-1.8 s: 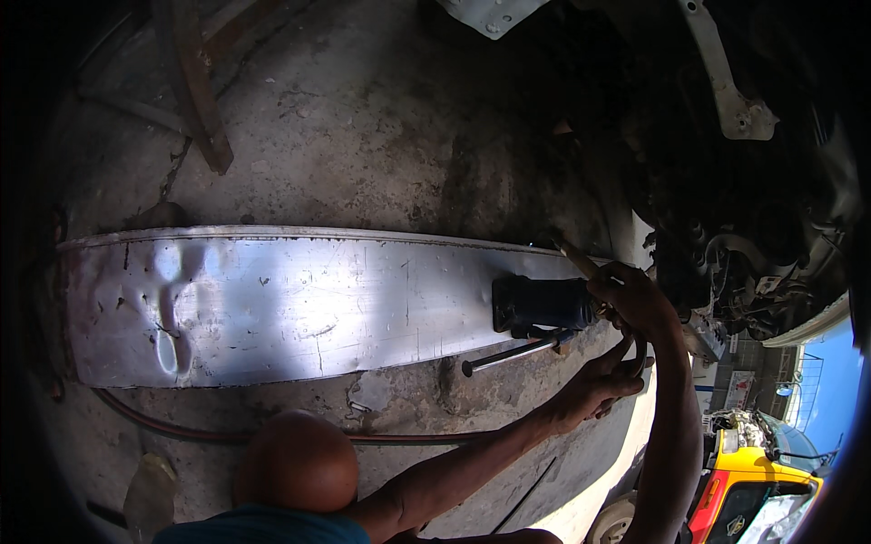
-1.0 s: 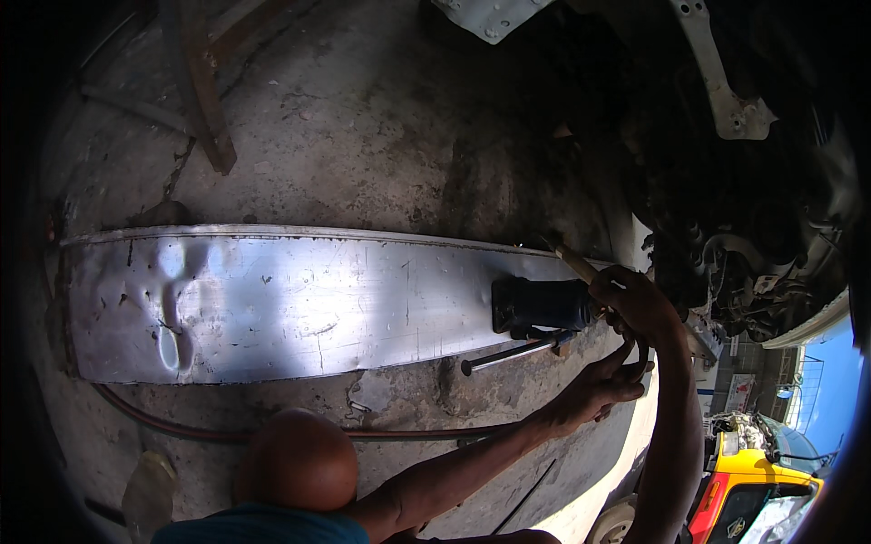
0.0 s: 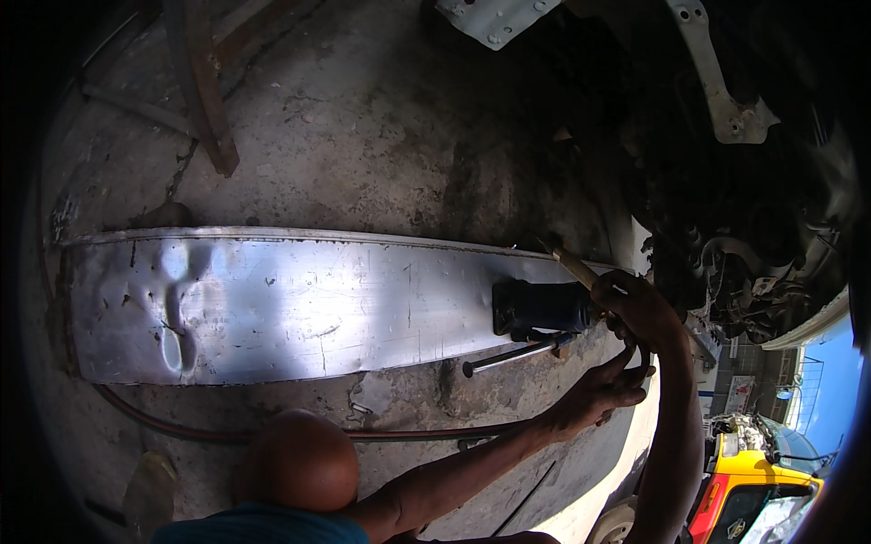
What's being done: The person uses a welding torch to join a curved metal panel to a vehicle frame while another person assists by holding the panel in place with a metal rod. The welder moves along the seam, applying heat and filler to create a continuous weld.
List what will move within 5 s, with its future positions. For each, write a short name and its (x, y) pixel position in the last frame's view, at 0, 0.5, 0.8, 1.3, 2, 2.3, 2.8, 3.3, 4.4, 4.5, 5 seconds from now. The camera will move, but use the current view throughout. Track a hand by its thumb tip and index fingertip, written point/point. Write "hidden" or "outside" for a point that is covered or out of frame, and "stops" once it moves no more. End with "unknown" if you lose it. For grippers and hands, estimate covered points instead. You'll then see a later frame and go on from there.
left hand: (641, 396)/(632, 345) (639, 391)/(633, 344) (642, 397)/(636, 346) (643, 404)/(638, 351) (646, 406)/(641, 356) stops
right hand: (595, 294)/(598, 297) (592, 291)/(593, 295) (597, 296)/(598, 298) (601, 299)/(601, 300) (605, 304)/(601, 302) (604, 301)/(604, 305) (605, 302)/(603, 304) (605, 305)/(606, 306) stops

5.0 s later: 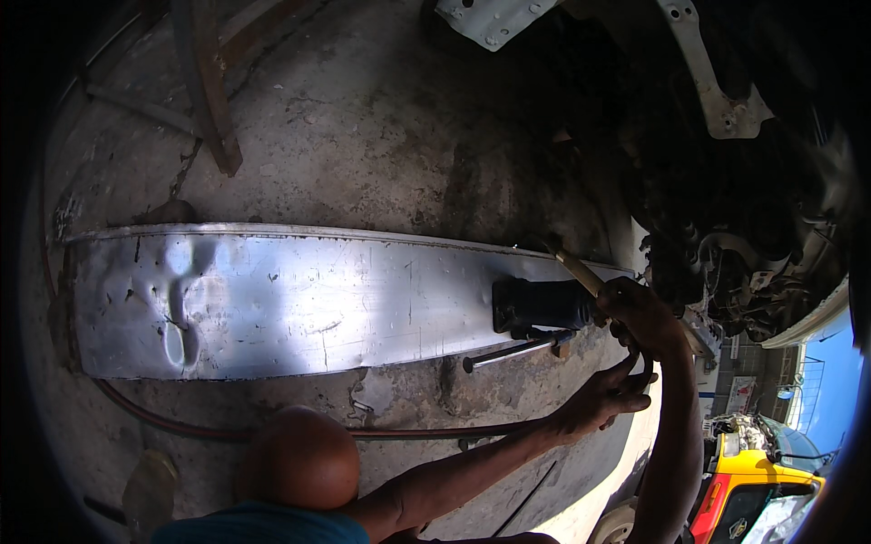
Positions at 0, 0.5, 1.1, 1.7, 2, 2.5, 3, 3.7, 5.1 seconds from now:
left hand: (645, 400)/(639, 351) (648, 402)/(640, 350) (645, 400)/(636, 344) (648, 403)/(640, 349) (647, 398)/(641, 351) (646, 399)/(637, 349) (641, 396)/(634, 352) (637, 390)/(627, 347) (626, 368)/(612, 364)
right hand: (601, 300)/(602, 299) (602, 300)/(604, 302) (597, 298)/(596, 297) (599, 299)/(598, 302) (597, 298)/(598, 298) (600, 299)/(602, 302) (592, 300)/(597, 301) (586, 300)/(596, 303) (567, 289)/(581, 283)

